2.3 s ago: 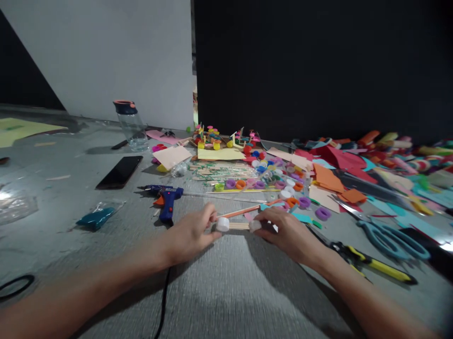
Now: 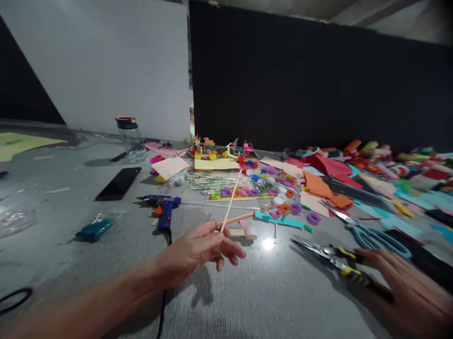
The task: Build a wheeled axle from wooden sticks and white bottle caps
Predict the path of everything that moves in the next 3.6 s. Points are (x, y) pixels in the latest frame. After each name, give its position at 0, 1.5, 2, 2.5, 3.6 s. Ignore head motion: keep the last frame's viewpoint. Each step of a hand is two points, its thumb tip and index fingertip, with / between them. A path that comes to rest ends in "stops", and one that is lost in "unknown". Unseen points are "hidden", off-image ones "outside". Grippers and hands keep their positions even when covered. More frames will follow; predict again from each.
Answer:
long thin wooden stick: (231, 201) (243, 196) (242, 199) (247, 202) (248, 203)
yellow and black snips: (341, 264) (263, 256) (261, 261) (262, 264) (260, 265)
left hand: (231, 233)/(231, 238) (223, 233)/(229, 248) (226, 239)/(223, 252) (226, 241)/(228, 255) (229, 244)/(228, 258)
right hand: (361, 285)/(346, 258) (275, 278)/(262, 252) (274, 286)/(259, 268) (278, 291)/(262, 275) (279, 296)/(262, 276)

